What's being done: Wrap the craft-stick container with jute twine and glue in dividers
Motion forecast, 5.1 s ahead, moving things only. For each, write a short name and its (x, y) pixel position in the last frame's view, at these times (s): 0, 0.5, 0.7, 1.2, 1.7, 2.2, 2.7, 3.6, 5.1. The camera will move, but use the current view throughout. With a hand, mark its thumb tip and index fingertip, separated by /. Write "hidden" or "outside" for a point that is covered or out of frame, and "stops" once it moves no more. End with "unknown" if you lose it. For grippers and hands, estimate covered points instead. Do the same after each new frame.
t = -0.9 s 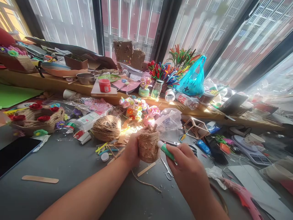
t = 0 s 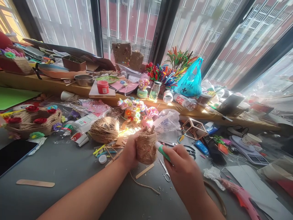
twine-wrapped craft-stick container: (146, 147) (147, 148) (147, 148) (145, 143) (145, 141) (143, 136) (142, 136) (144, 138) (138, 133)
small green and white glue bottle: (163, 152) (161, 149) (161, 149) (184, 143) (194, 148) (193, 155) stops
red pencil: (177, 151) (177, 151) (177, 151) (177, 151) (177, 151) (177, 151) (177, 151) (165, 155) (167, 160)
left hand: (148, 134)/(153, 133) (149, 135)/(154, 136) (147, 137)/(152, 138) (139, 129)/(151, 132) (141, 128)/(150, 131) (135, 124)/(144, 126) (135, 124)/(144, 125) (137, 125)/(145, 124) (129, 123)/(139, 122)
right hand: (168, 154)/(161, 151) (169, 156)/(161, 152) (171, 155)/(163, 151) (184, 144)/(183, 143) (194, 148)/(193, 148) (191, 156)/(192, 157) (167, 153)/(165, 151) (169, 149)/(171, 152) (144, 149)/(144, 149)

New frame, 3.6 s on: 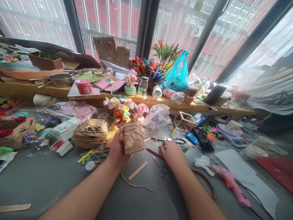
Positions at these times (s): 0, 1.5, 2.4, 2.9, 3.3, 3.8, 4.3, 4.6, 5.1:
twine-wrapped craft-stick container: (134, 138) (127, 134) (127, 134) (135, 142) (134, 143) (134, 142) (134, 141) (134, 142) (128, 136)
red pencil: (155, 153) (158, 159) (158, 159) (158, 159) (158, 159) (158, 159) (158, 159) (158, 159) (155, 152)
left hand: (125, 126)/(134, 124) (116, 124)/(128, 122) (116, 125)/(130, 123) (130, 128)/(137, 132) (130, 129)/(135, 132) (129, 128)/(135, 132) (128, 128)/(137, 130) (128, 128)/(137, 131) (117, 126)/(129, 124)
right hand: (162, 145)/(163, 148) (137, 149)/(137, 149) (142, 143)/(140, 146) (139, 130)/(140, 134) (138, 132)/(139, 135) (140, 132)/(137, 135) (143, 140)/(132, 139) (144, 140)/(135, 138) (158, 154)/(153, 153)

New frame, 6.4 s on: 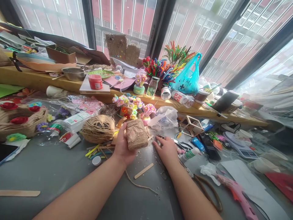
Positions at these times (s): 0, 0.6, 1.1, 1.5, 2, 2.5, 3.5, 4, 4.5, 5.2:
twine-wrapped craft-stick container: (137, 134) (137, 135) (137, 134) (143, 143) stops
left hand: (127, 123)/(139, 123) (128, 123)/(140, 123) (127, 123)/(139, 123) (140, 128)/(146, 132) (139, 128)/(145, 132) (138, 127)/(145, 132) (137, 127)/(147, 132) (138, 127)/(148, 131) (139, 127)/(147, 131) (137, 126)/(150, 131)
right hand: (155, 141)/(156, 138) (155, 141)/(154, 140) (157, 139)/(155, 142) (153, 129)/(153, 134) (146, 131)/(148, 136) (152, 138)/(142, 136) (159, 145)/(146, 140) (157, 147)/(145, 141) (158, 146)/(144, 138) (163, 148)/(158, 143)

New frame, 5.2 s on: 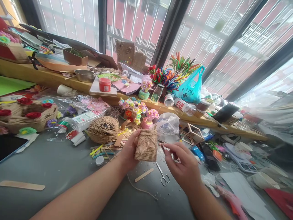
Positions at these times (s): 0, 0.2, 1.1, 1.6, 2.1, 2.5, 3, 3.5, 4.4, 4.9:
twine-wrapped craft-stick container: (146, 145) (148, 147) (149, 146) (149, 147) (150, 148) (148, 144) (162, 141) (159, 143) (155, 145) (160, 142)
left hand: (142, 129)/(154, 135) (143, 131)/(155, 137) (148, 134)/(147, 132) (151, 136)/(147, 132) (151, 137)/(148, 132) (150, 134)/(144, 130) (145, 129)/(144, 132) (160, 148)/(152, 133) (158, 144)/(155, 137) (145, 130)/(145, 133)
right hand: (166, 152)/(161, 148) (159, 150)/(159, 151) (159, 148)/(159, 143) (154, 146)/(154, 141) (156, 147)/(154, 141) (147, 153)/(154, 139) (164, 151)/(164, 139) (159, 154)/(163, 140) (151, 157)/(162, 141) (166, 152)/(161, 141)

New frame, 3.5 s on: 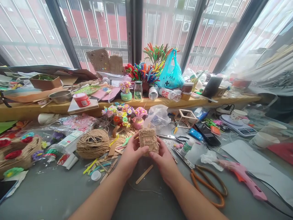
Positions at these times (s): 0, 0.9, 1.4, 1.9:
left hand: (149, 146)/(142, 133) (146, 142)/(144, 136) (131, 133)/(133, 136) (137, 135)/(133, 130)
right hand: (149, 152)/(153, 136) (144, 157)/(153, 137) (154, 149)/(150, 138) (157, 146)/(150, 137)

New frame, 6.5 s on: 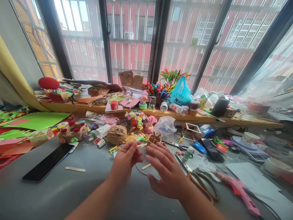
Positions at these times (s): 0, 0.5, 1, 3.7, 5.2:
cut length of jute twine: (140, 170) (140, 170) (140, 170) (140, 170) (127, 148)
left hand: (140, 145)/(142, 145) (164, 179)/(173, 184) (158, 199)/(154, 191) (130, 156)/(132, 154) (120, 142)/(118, 154)
right hand: (149, 179)/(145, 160) (139, 192)/(136, 196) (145, 215)/(143, 215) (152, 204)/(146, 200) (168, 178)/(164, 169)

